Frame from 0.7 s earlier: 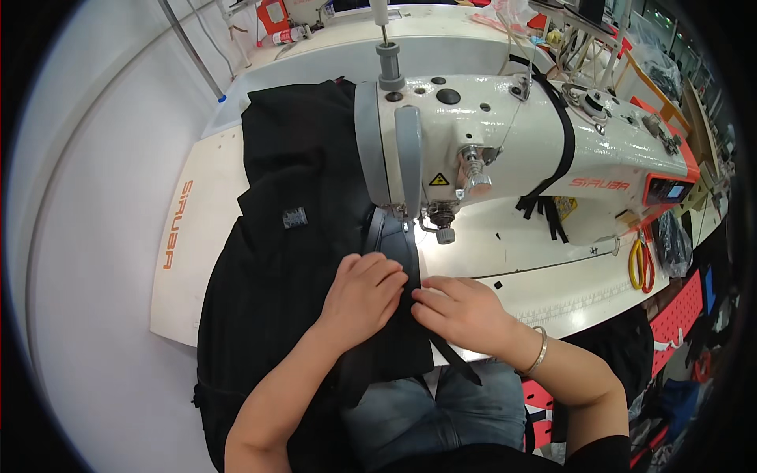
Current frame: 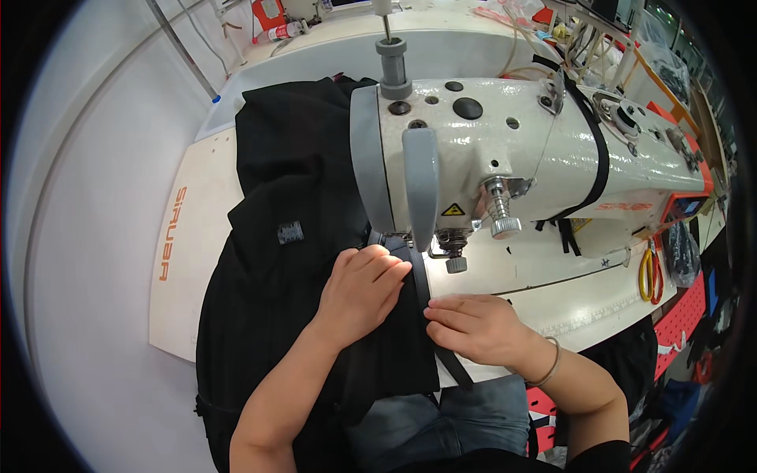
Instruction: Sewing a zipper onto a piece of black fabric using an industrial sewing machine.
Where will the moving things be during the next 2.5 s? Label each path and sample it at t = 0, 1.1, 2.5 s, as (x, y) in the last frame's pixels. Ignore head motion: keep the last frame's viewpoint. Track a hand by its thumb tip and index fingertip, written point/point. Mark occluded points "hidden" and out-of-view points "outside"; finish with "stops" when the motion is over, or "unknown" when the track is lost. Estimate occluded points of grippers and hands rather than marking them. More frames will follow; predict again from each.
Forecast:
black fabric garment: (292, 281) (295, 276) (304, 313)
black zipper tape: (423, 300) (426, 304) (431, 324)
left hand: (397, 285)/(408, 267) (403, 313)/(404, 295) (446, 422)/(463, 434)
right hand: (442, 331)/(440, 328) (445, 326)/(438, 319) (446, 406)/(439, 412)

